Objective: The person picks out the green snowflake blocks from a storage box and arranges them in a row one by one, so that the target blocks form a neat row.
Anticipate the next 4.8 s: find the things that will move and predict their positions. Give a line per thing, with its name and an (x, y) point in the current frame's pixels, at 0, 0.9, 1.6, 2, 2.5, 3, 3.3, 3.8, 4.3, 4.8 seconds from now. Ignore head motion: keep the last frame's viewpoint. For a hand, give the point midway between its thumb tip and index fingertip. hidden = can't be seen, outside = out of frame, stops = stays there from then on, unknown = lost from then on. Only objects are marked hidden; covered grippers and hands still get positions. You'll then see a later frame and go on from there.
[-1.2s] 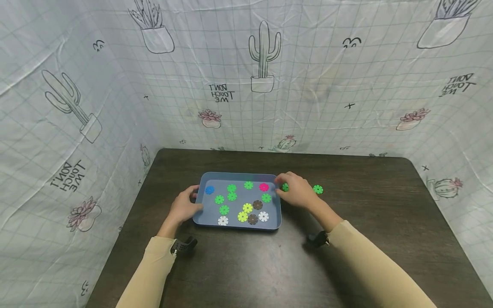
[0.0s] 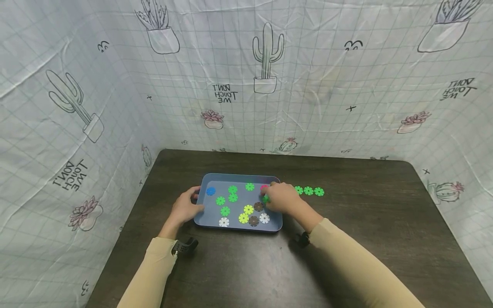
green snowflake block: (267, 199) (265, 201) (267, 200) (269, 196) (276, 189) (287, 182) (295, 181) (315, 181) (329, 184) (331, 189)
right hand: (273, 200) (272, 203) (276, 200) (277, 199) (283, 189) (294, 183) (302, 181) (321, 181) (336, 184) (338, 188)

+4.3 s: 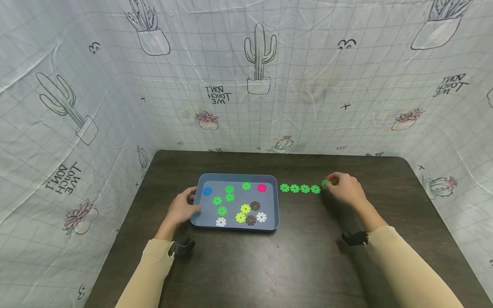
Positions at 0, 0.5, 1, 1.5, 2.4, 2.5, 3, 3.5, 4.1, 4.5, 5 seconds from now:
right hand: (332, 182) (334, 186) (333, 187) (332, 183) (299, 182) (295, 183) (273, 185) (251, 199) (230, 208) stops

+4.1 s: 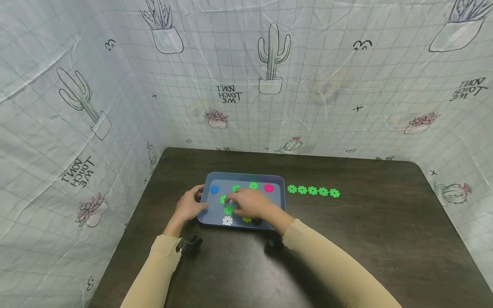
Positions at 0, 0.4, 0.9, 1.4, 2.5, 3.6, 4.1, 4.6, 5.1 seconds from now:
green snowflake block: (228, 210) (228, 210) (228, 211) (228, 211) (248, 195) (285, 186) (302, 185) (319, 187) (339, 187)
right hand: (238, 207) (236, 209) (236, 210) (237, 210) (257, 193) (295, 183) (313, 184) (330, 185) (349, 185)

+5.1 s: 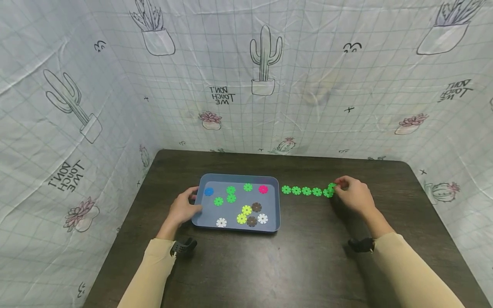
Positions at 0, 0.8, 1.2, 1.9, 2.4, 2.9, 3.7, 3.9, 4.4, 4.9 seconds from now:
right hand: (342, 185) (348, 190) (348, 188) (334, 183) (317, 183) (294, 184) (266, 184) (262, 185) (253, 188) (253, 188)

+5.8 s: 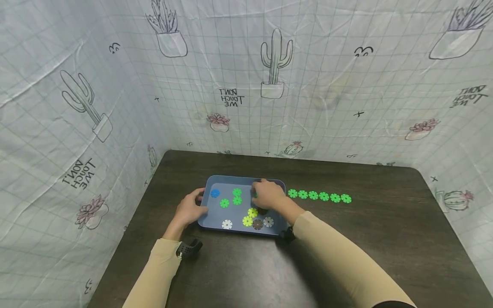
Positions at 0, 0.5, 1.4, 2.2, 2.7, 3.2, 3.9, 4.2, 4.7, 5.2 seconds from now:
green snowflake block: (255, 192) (260, 198) (264, 191) (283, 184) (298, 185) (310, 186) (331, 186) (340, 186) (356, 192) (359, 198)
right hand: (261, 194) (266, 197) (270, 191) (289, 184) (303, 185) (316, 186) (337, 186) (345, 186) (361, 189) (367, 195)

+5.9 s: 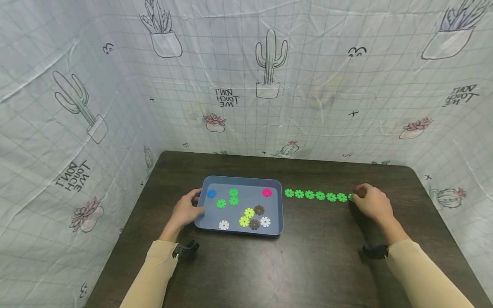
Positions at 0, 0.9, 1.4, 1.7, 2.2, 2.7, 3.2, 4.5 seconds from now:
right hand: (361, 191) (336, 184) (316, 181) (301, 181) (273, 182) (256, 187) (240, 194) (229, 204)

